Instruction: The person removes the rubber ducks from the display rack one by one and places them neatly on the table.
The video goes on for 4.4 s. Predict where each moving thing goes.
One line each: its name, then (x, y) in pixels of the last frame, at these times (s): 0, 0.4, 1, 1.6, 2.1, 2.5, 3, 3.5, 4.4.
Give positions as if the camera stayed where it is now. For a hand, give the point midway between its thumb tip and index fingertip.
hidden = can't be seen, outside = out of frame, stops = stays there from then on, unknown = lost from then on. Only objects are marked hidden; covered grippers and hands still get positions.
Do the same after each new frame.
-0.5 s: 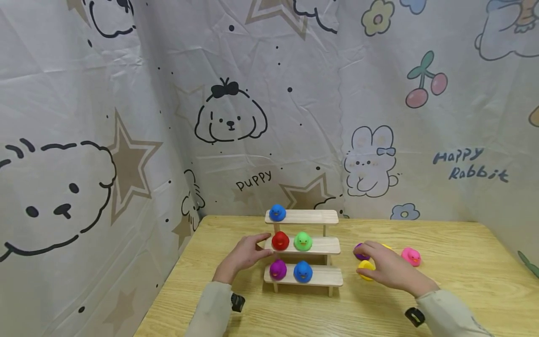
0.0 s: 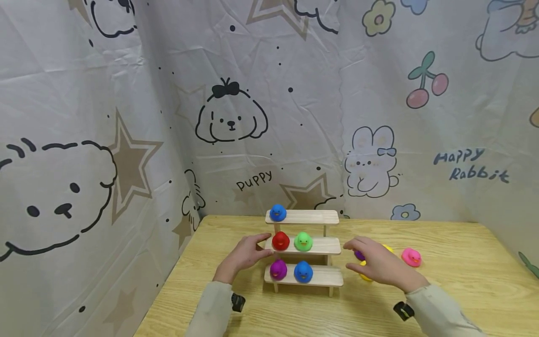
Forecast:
green rubber duck: (303, 242) (303, 242) (303, 242) (303, 242) (303, 242) (304, 242) (308, 243) (325, 244) (368, 251)
right hand: (343, 256) (332, 251) (315, 244) (304, 240) (300, 239) (300, 240) (304, 241) (322, 243) (363, 249)

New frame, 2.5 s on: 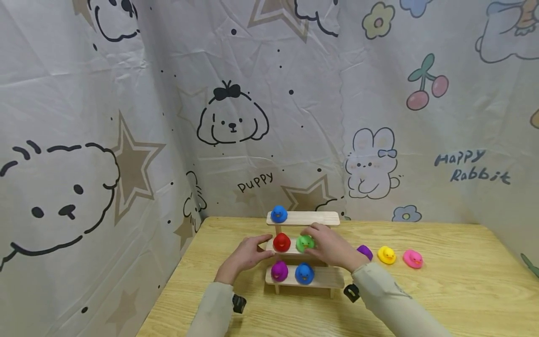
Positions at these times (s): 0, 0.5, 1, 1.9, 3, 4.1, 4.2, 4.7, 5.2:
green rubber duck: (305, 243) (309, 245) (326, 246) (369, 252) (397, 270) (393, 272) stops
right hand: (301, 242) (305, 243) (323, 244) (364, 250) (391, 266) (388, 270) stops

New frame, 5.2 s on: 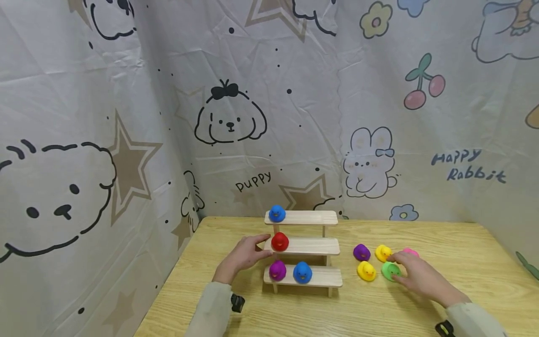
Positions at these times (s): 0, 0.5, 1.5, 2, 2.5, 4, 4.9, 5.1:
blue rubber duck: (302, 273) (302, 273) (302, 273) (302, 273) (302, 273) (303, 273) (322, 273) (331, 271)
right hand: (384, 267) (370, 267) (339, 269) (323, 269) (311, 269) (298, 272) (318, 271) (327, 267)

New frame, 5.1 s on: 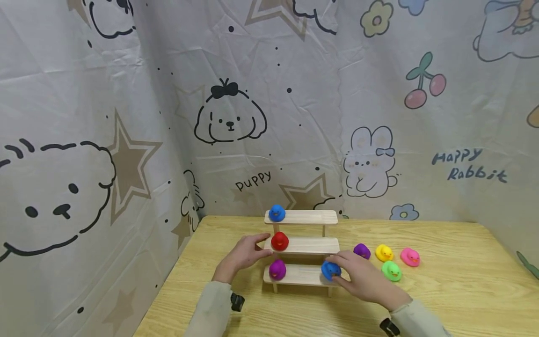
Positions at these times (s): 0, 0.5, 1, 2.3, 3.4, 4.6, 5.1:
blue rubber duck: (331, 271) (353, 266) (377, 264) (413, 270) (419, 274) stops
right hand: (327, 267) (349, 265) (371, 263) (406, 268) (412, 274) (403, 264) (389, 261)

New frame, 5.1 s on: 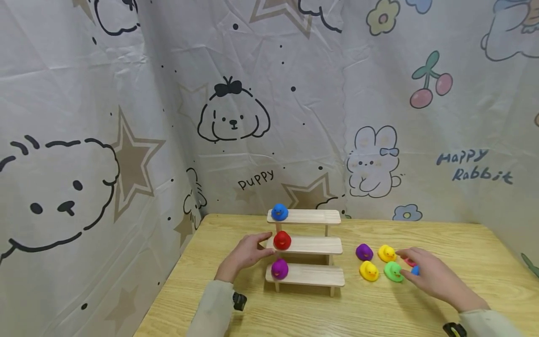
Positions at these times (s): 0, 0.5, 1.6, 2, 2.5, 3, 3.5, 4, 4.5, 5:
right hand: (392, 261) (376, 261) (354, 250) (350, 247) (341, 241) (328, 236) (315, 230) (301, 223) (287, 215) (279, 211)

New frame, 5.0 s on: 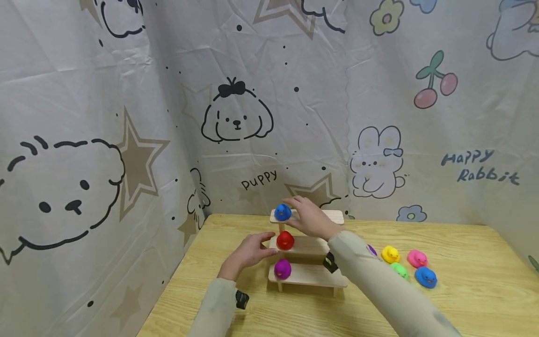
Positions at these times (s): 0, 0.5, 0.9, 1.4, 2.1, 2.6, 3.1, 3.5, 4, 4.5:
blue rubber duck: (283, 213) (283, 212) (283, 213) (286, 213) (303, 217) (324, 217) (345, 218) (360, 221) (371, 236) (377, 253)
right hand: (282, 211) (280, 210) (280, 211) (284, 210) (300, 214) (320, 215) (342, 216) (356, 219) (367, 233) (373, 250)

